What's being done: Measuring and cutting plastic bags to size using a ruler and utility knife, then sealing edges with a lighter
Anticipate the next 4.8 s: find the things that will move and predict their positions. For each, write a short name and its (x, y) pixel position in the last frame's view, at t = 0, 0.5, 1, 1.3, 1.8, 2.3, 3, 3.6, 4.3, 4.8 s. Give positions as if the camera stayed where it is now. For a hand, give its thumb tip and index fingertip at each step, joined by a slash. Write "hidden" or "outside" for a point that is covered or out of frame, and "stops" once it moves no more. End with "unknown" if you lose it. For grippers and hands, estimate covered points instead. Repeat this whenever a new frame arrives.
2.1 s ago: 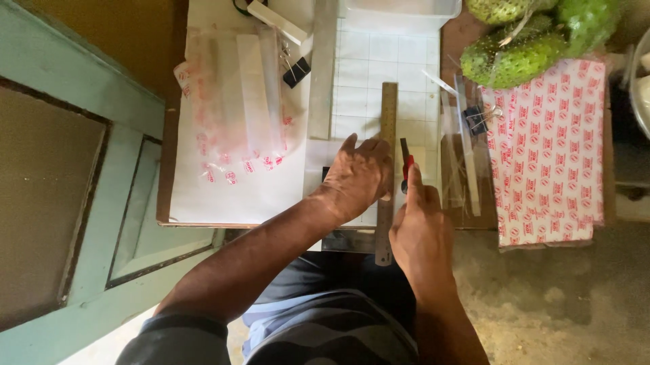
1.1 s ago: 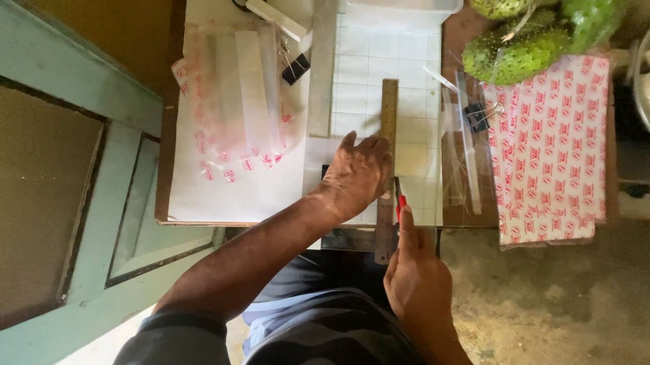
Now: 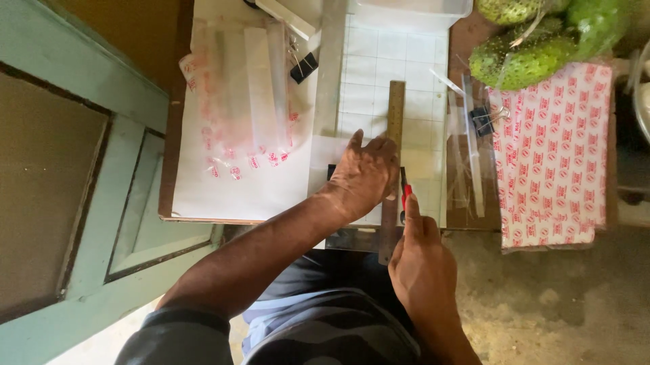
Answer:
red utility knife: (408, 198) (412, 212) (433, 162) (431, 159) (415, 167) (436, 164) (430, 163) (455, 162) stops
translucent plastic offcut: (419, 161) (419, 161) (422, 163) (422, 161) (429, 163) (427, 163) (450, 161) (467, 161) (473, 158) (476, 160)
left hand: (391, 178)/(390, 161) (392, 176)/(386, 163) (391, 194)/(388, 168) (395, 197)/(391, 164) (395, 196)/(391, 164) (394, 197)/(393, 165) (395, 196)/(394, 163) (391, 191)/(394, 162) stops
right hand: (405, 243)/(412, 196) (414, 253)/(418, 209) (422, 192)/(410, 162) (421, 190)/(412, 162) (417, 209)/(420, 166) (425, 195)/(414, 163) (420, 193)/(409, 164) (440, 195)/(433, 157) (447, 194)/(433, 169) (446, 194)/(434, 167)

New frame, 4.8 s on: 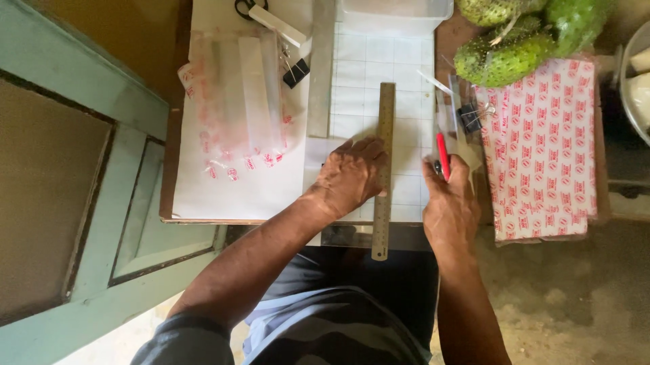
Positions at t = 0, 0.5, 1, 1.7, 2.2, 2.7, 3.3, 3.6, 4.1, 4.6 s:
red utility knife: (444, 159) (442, 164) (458, 162) (456, 156) (459, 153) (467, 155) (443, 169) stops
left hand: (387, 187)/(386, 159) (382, 187)/(387, 160) (390, 192)/(385, 155) (364, 178)/(362, 164) (365, 178)/(366, 165) (361, 181)/(364, 165) (357, 182)/(362, 165) (355, 184)/(360, 166) (374, 189)/(377, 159) (364, 182)/(371, 174)
right hand: (437, 189)/(424, 163) (433, 194)/(422, 167) (447, 190)/(439, 155) (448, 187)/(442, 152) (450, 175)/(461, 144) (464, 181)/(472, 147) (434, 187)/(424, 160) stops

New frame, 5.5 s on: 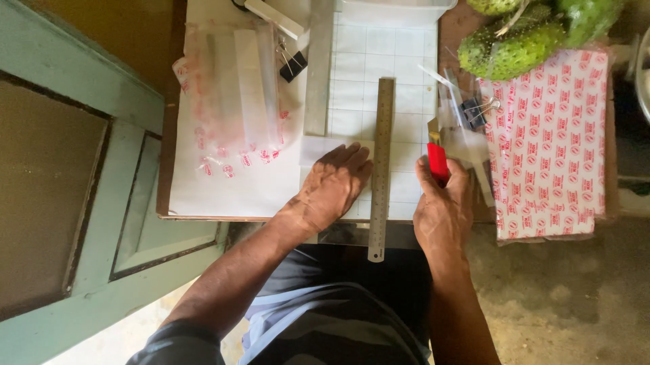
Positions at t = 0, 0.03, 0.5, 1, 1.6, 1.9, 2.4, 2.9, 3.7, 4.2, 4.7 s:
left hand: (361, 181)/(369, 170) (363, 181)/(370, 169) (378, 200)/(377, 154) (381, 200)/(381, 152) (381, 200)/(381, 152) (383, 199)/(381, 153) (382, 200)/(381, 154) (381, 200)/(379, 153) (384, 153)/(380, 151) (374, 151)/(376, 150) (382, 162)/(378, 149)

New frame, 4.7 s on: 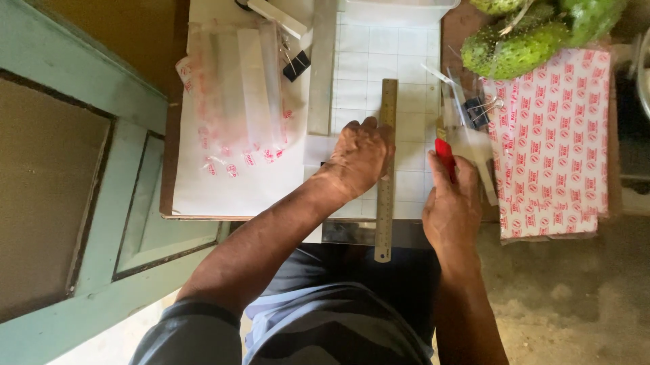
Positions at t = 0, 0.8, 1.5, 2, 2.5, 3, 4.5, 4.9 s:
red utility knife: (446, 161) (406, 164) (399, 176) (398, 200) (412, 174) (401, 159) (463, 136) (461, 132)
left hand: (386, 161)/(382, 148) (385, 172)/(382, 146) (385, 175)/(381, 145) (383, 174)/(380, 142) (386, 177)/(379, 140) (386, 176)/(381, 143) (362, 171)/(365, 155) (338, 166)/(347, 158)
right hand: (438, 182)/(431, 151) (414, 196)/(406, 160) (403, 214)/(398, 175) (399, 246)/(398, 201) (416, 215)/(416, 174) (407, 188)/(401, 152) (457, 169)/(449, 137) (455, 164)/(449, 132)

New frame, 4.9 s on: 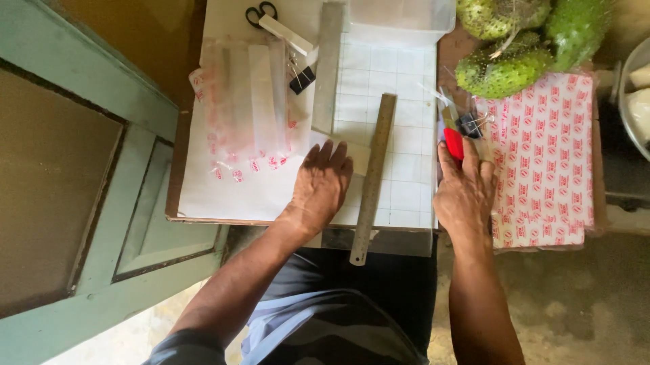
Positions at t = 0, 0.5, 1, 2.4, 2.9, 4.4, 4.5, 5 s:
small clear plastic bag: hidden hidden (402, 171) (392, 171) (394, 175) (384, 177) (386, 176) (395, 171)
left hand: (338, 174)/(346, 168) (352, 181)/(359, 162) (400, 183)/(403, 164) (396, 179)/(385, 158) (398, 181)/(385, 161) (370, 182)/(374, 172) (376, 183)/(374, 167) (381, 182)/(372, 155)
right hand: (449, 176)/(443, 146) (415, 178)/(418, 154) (409, 177)/(417, 157) (405, 177)/(409, 171) (410, 171)/(410, 170) (437, 155)/(450, 145) (442, 151)/(455, 142) (450, 160)/(461, 152)

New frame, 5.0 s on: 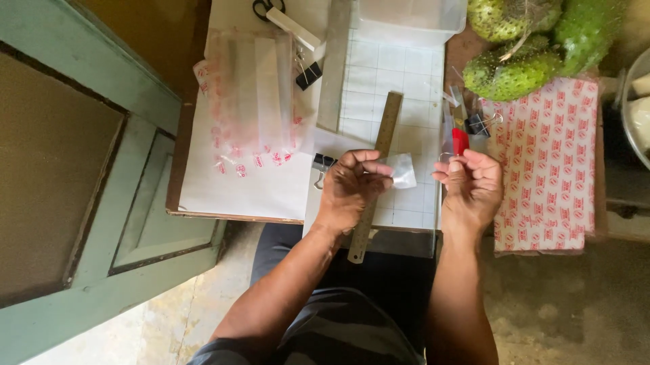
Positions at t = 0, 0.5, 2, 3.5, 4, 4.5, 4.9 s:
metal ruler: (376, 176) (376, 176) (376, 176) (430, 156) (424, 161) (415, 160) (413, 159)
small clear plastic bag: (401, 171) (413, 136) hidden hidden hidden hidden hidden
left hand: (387, 182)/(379, 154) (407, 146)/(399, 138) (367, 38)/outside (393, 189)/(408, 178) (402, 193)/(412, 174) (399, 188)/(406, 172) (398, 198)/(409, 178)
right hand: (456, 162)/(468, 154) (448, 161)/(458, 153) (421, 164)/(431, 158) (446, 234)/(444, 216) (417, 243)/(418, 227) (396, 243)/(403, 227) (392, 244)/(398, 226)

